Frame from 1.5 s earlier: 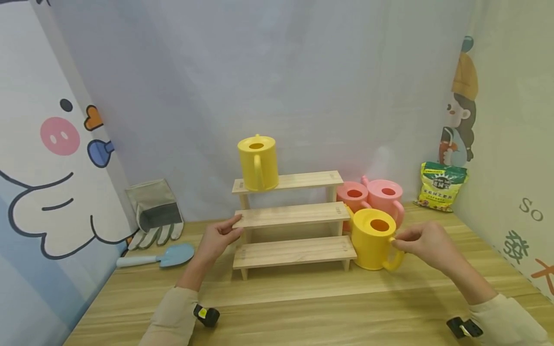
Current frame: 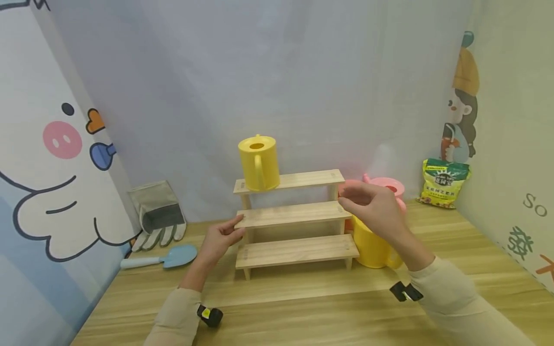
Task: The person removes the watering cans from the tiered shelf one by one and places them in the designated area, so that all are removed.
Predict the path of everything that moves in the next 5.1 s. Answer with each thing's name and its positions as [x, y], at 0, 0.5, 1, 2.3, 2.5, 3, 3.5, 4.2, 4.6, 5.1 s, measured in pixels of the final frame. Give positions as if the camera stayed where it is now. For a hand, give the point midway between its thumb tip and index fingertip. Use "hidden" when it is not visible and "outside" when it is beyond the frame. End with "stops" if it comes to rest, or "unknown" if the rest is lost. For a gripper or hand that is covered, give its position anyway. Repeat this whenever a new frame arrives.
yellow watering can: [260, 163] [260, 163] [260, 163] [259, 164] [259, 164] [259, 164] [259, 164] [284, 160] [321, 163] [378, 167]
right hand: [332, 196] [293, 187] [266, 170] [263, 160] [264, 161] [265, 160] [265, 160] [291, 155] [328, 159] [385, 164]

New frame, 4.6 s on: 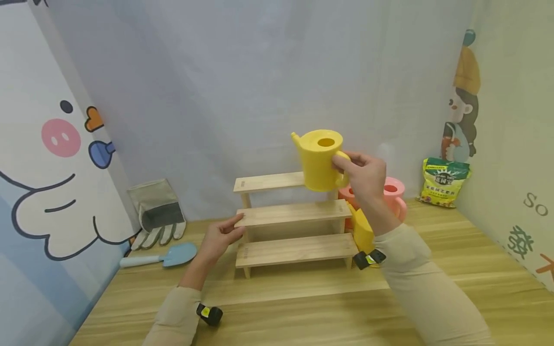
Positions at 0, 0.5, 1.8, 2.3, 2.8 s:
yellow watering can: [321, 161] [378, 166] hidden [426, 223] [418, 223]
right hand: [328, 157] [386, 163] unknown

